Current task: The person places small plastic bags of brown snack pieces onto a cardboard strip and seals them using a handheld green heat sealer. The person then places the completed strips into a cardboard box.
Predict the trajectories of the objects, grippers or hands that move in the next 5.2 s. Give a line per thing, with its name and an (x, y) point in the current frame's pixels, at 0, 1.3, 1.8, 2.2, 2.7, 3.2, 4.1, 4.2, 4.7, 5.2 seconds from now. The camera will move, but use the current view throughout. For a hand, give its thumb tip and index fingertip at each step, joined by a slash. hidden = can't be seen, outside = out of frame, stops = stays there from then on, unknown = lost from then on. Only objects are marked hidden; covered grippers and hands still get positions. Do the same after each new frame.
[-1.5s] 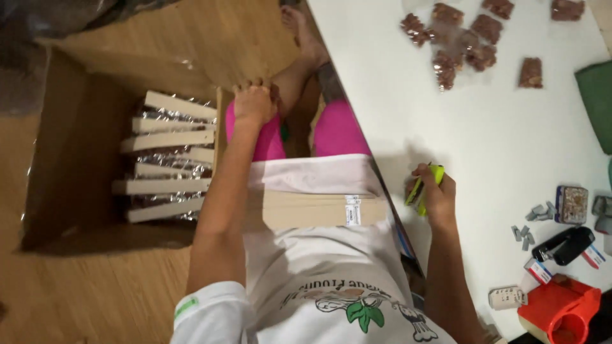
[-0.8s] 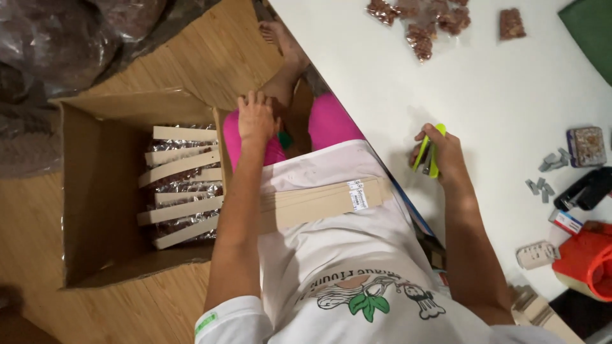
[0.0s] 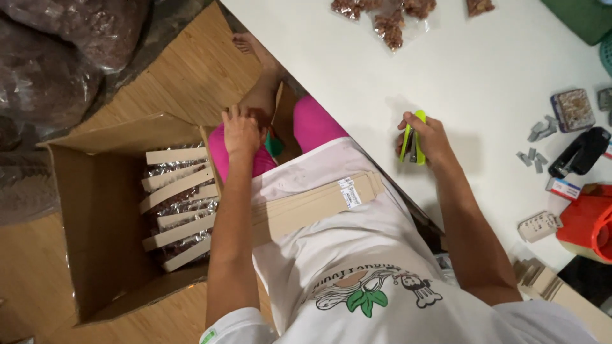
left hand: (265, 129)/(252, 121) (259, 125)/(251, 115) (266, 130)/(252, 118) (257, 126)/(249, 116) (255, 125)/(249, 119) (258, 128)/(249, 120) (255, 126)/(250, 120) (257, 126)/(249, 115) (254, 123)/(249, 118) (251, 123)/(249, 118)

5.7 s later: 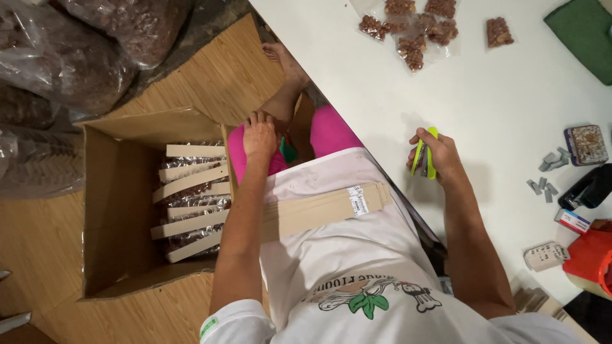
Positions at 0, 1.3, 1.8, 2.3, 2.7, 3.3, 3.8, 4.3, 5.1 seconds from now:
lime green stapler: (425, 153) outside (428, 9) (453, 53) (407, 95) (438, 120) (457, 119) (482, 103) (462, 95)
labeled cardboard strip: (319, 209) hidden (324, 204) (318, 162) (295, 144) (386, 70) (420, 65) (451, 72) (452, 73)
small bag of brown snacks: hidden hidden hidden (400, 97) (395, 94) (392, 142) (415, 140) (425, 143) (427, 136)
small bag of brown snacks: hidden hidden (439, 43) (465, 122) stops
right hand: (418, 129)/(409, 144) outside (437, 21)/outside (446, 66)/(448, 32) (401, 100)/(410, 92) (407, 124)/(416, 118) (422, 120)/(436, 108) (503, 68)/(472, 85) (478, 55)/(452, 67)

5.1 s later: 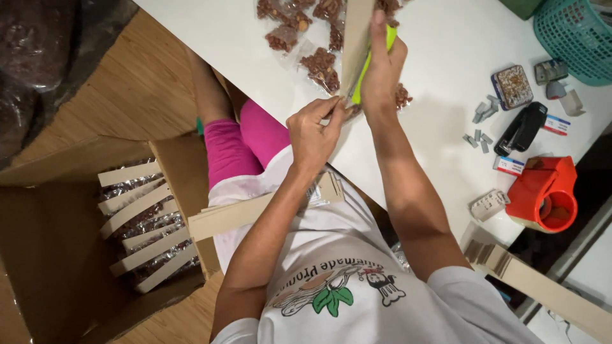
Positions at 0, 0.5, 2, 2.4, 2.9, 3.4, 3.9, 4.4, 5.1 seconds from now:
lime green stapler: (373, 62) (410, 80) (373, 67) (381, 111) (364, 85) (389, 70) (355, 66) (355, 65) (373, 75)
labeled cardboard strip: (357, 40) (297, 50) (354, 39) (288, 50) (307, 39) (331, 42) (332, 48) (280, 61) (286, 58)
small bag of brown snacks: (351, 113) (324, 126) hidden hidden hidden hidden hidden hidden hidden
small bag of brown snacks: (403, 97) (388, 104) (352, 123) (329, 133) (338, 139) (341, 135) (347, 146) (335, 147) (334, 146)
small bag of brown snacks: hidden (369, 66) hidden (381, 87) (334, 118) (343, 117) (346, 124) (324, 125) (326, 125)
small bag of brown snacks: hidden hidden hidden hidden hidden hidden hidden (333, 78) (358, 113)
left hand: (340, 102)/(344, 100) (307, 111)/(307, 102) (345, 107)/(347, 107) (309, 110)/(309, 104) (314, 113)/(318, 103) (329, 102)/(329, 97) (328, 112)/(333, 104) (299, 109)/(296, 101) (299, 106)/(295, 96)
right hand: (377, 14)/(358, 31) (389, 94)/(403, 87) (373, 30)/(362, 54) (386, 116)/(389, 101) (344, 99)/(345, 82) (384, 40)/(370, 57) (346, 30)/(343, 38) (343, 90)/(352, 51) (354, 97)/(359, 86)

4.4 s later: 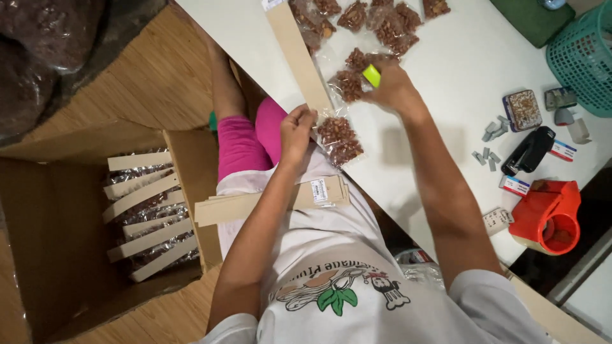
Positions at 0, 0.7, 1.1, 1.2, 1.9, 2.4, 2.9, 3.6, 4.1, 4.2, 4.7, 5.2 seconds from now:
lime green stapler: (372, 75) (390, 86) (358, 92) (359, 95) (377, 71) (407, 52) (403, 66) (388, 84) (382, 62) (375, 62) (416, 86) (373, 93)
labeled cardboard strip: (301, 65) (307, 63) (312, 57) (316, 59) (362, 54) (311, 59) (312, 63) (339, 59) (363, 55) (357, 55) (321, 76) (333, 71)
small bag of brown snacks: (346, 152) (345, 151) (346, 153) (344, 156) (349, 156) (350, 160) (350, 160) (351, 160) (355, 159) (356, 162) (360, 173) (361, 174)
small bag of brown snacks: (336, 131) (337, 131) (343, 140) (342, 143) (349, 143) (344, 144) (344, 145) (348, 147) (355, 146) (355, 148) (355, 158) (357, 159)
small bag of brown snacks: (350, 86) (372, 121) (339, 120) (339, 123) (354, 126) (339, 125) (339, 126) (348, 134) (358, 132) (357, 134) (351, 143) (354, 145)
small bag of brown snacks: (361, 60) (361, 60) (361, 60) (361, 60) (371, 61) (376, 62) (375, 74) (348, 116) (363, 113) (361, 115) (345, 126) (351, 130)
small bag of brown snacks: hidden hidden hidden hidden hidden hidden hidden (398, 64) (398, 64) (398, 64) (397, 102) (347, 109)
left hand: (314, 112)/(311, 105) (315, 110)/(312, 100) (320, 107)/(324, 101) (323, 103)/(328, 102) (347, 102)/(349, 107) (320, 101)/(323, 102) (318, 102)/(316, 98) (336, 94)/(339, 103) (351, 98)/(353, 95) (348, 97)/(351, 97) (324, 102)/(327, 103) (321, 89)/(334, 98)
right hand: (358, 98)/(370, 62) (369, 105)/(375, 95) (333, 106)/(343, 94) (334, 108)/(344, 97) (378, 34)/(363, 49) (387, 51)/(397, 64) (376, 72)/(383, 65) (376, 71)/(371, 81) (386, 21)/(366, 31) (377, 24)/(358, 42) (394, 108)/(418, 87) (351, 119)/(356, 59)

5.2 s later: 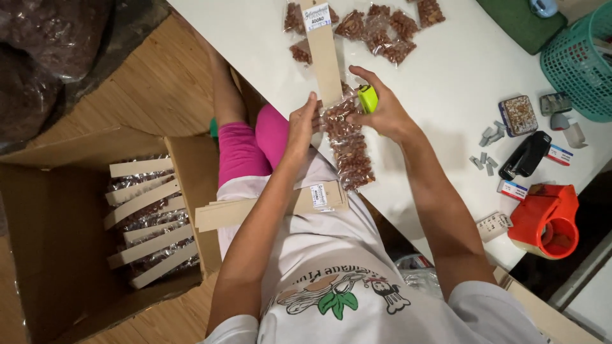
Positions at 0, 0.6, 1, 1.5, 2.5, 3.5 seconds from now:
lime green stapler: (368, 99) (380, 99) (375, 93) (385, 73) (393, 76) (375, 66)
labeled cardboard strip: (329, 78) (330, 77) (332, 75) (363, 70) (317, 94) (349, 83)
small bag of brown snacks: (346, 136) (348, 141) (349, 140) (359, 138) (341, 140) (355, 144)
small bag of brown snacks: (340, 115) (343, 125) (344, 120) (365, 121) (333, 123) (357, 133)
small bag of brown snacks: (339, 90) (339, 90) (339, 90) (339, 90) (370, 88) (355, 120)
left hand: (317, 96)/(330, 104) (312, 95)/(329, 101) (331, 101)/(338, 106) (353, 101)/(357, 100) (314, 106)/(311, 100) (340, 101)/(345, 100)
right hand: (347, 124)/(351, 66) (348, 107)/(353, 71) (346, 98)/(353, 72) (398, 32)/(378, 49) (370, 89)/(372, 84) (386, 25)/(388, 41)

